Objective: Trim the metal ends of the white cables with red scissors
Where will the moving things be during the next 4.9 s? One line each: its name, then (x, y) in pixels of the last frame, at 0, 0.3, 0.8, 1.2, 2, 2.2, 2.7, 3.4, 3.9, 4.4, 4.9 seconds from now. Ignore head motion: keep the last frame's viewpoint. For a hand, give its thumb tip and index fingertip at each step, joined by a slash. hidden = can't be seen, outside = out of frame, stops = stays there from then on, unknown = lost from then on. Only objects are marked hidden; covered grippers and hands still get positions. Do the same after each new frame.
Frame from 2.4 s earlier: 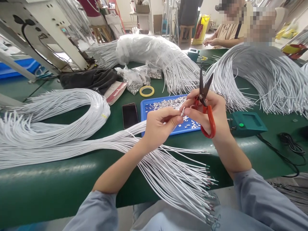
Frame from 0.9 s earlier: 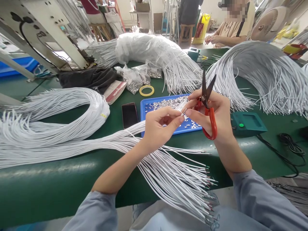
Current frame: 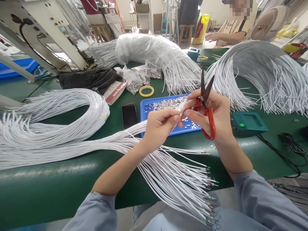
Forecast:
red-handled scissors: (206, 108) (204, 107) (206, 109) (201, 112) (184, 113) (183, 113) (186, 114) (204, 111) (204, 110) (206, 104) (202, 110)
white cable: (175, 122) (176, 121) (175, 116) (175, 116) (162, 113) (163, 113) (165, 113) (177, 115) stops
left hand: (184, 116)/(184, 126) (188, 117)/(183, 128) (184, 117)/(180, 121) (187, 116)/(180, 120) (175, 110)/(175, 109) (176, 111)/(177, 111) (178, 112)/(175, 113) (183, 117)/(185, 118) (183, 117)/(183, 119) (186, 117)/(182, 119) (184, 115)/(178, 117)
right hand: (181, 114)/(188, 103) (182, 113)/(187, 103) (183, 113)/(187, 104) (181, 114)/(185, 104) (183, 115)/(172, 106) (182, 115)/(171, 107) (184, 116)/(173, 106) (185, 113)/(187, 105) (185, 111)/(187, 104) (186, 107)/(188, 98) (183, 112)/(185, 103)

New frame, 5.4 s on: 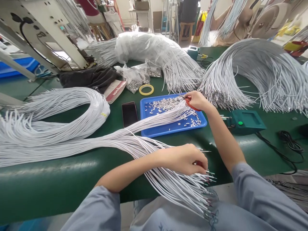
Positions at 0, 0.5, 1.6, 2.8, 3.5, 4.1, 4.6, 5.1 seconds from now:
red-handled scissors: (189, 102) (194, 95) (245, 80) (209, 112) (207, 110) (195, 112) (186, 115) (186, 117)
white cable: hidden (158, 119) (179, 106) (178, 132) (175, 133) (164, 132) (165, 135) (164, 137)
left hand: (204, 170)/(203, 173) (160, 116)/(160, 116) (176, 109)/(173, 116) (189, 123)/(188, 124) (184, 118)/(185, 126) (172, 110)/(175, 114) (177, 112)/(183, 115) (176, 112)/(184, 117)
right hand: (187, 103)/(182, 100) (191, 94)/(187, 90) (226, 73)/(233, 68) (184, 115)/(191, 104) (182, 114)/(188, 104) (181, 113)/(180, 101) (179, 118)/(170, 108) (178, 120)/(170, 111)

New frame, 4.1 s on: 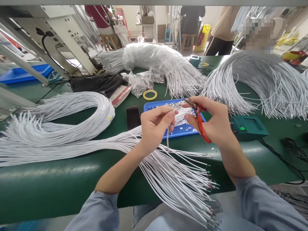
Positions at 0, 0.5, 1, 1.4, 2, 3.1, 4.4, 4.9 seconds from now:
red-handled scissors: (198, 116) (189, 119) (189, 121) (189, 121) (200, 115) (198, 123) (218, 116) (205, 124)
white cable: (168, 133) (169, 137) (168, 139) (169, 139) (168, 132) (175, 127) (177, 137) (214, 188)
left hand: (176, 113)/(179, 117) (180, 116)/(187, 119) (179, 116)/(187, 120) (181, 116)/(184, 119) (175, 111)/(174, 115) (191, 122)/(178, 124) (190, 123)/(183, 127) (236, 207)/(225, 201)
right hand: (185, 116)/(183, 105) (182, 122)/(174, 112) (181, 123)/(174, 115) (181, 124)/(175, 113) (187, 115)/(184, 110) (186, 120)/(187, 114) (193, 114)/(198, 104) (201, 121)/(202, 118)

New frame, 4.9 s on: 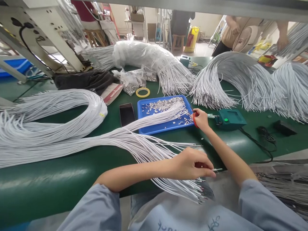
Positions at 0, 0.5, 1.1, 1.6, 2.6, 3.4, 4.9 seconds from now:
red-handled scissors: (194, 118) (203, 116) (204, 116) (205, 116) (199, 119) (200, 118) (209, 114)
white cable: hidden hidden hidden (164, 113) (166, 113) (166, 111) (180, 132)
left hand: (218, 178)/(210, 175) (182, 128)/(182, 128) (160, 120)/(162, 120) (168, 113)/(164, 118) (169, 111)/(169, 112) (168, 109)/(167, 111) (192, 122)/(189, 125)
right hand: (191, 115)/(192, 113) (199, 111)/(200, 109) (200, 112)/(202, 110) (200, 112)/(202, 110) (194, 115)/(195, 112) (196, 114)/(197, 111) (190, 113)/(196, 106)

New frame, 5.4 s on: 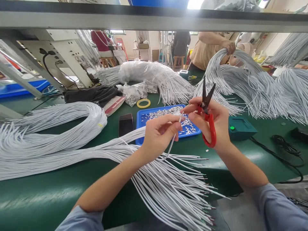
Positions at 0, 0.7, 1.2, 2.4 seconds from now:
red-handled scissors: (206, 113) (188, 125) (191, 119) (197, 121)
white cable: (173, 139) (165, 142) (158, 134) (174, 123)
left hand: (183, 124)/(185, 128) (176, 121)/(182, 122) (165, 109)/(168, 111) (182, 120)/(180, 123)
right hand: (187, 115)/(188, 106) (179, 128)/(172, 115) (180, 119)/(178, 113) (179, 122)/(181, 112)

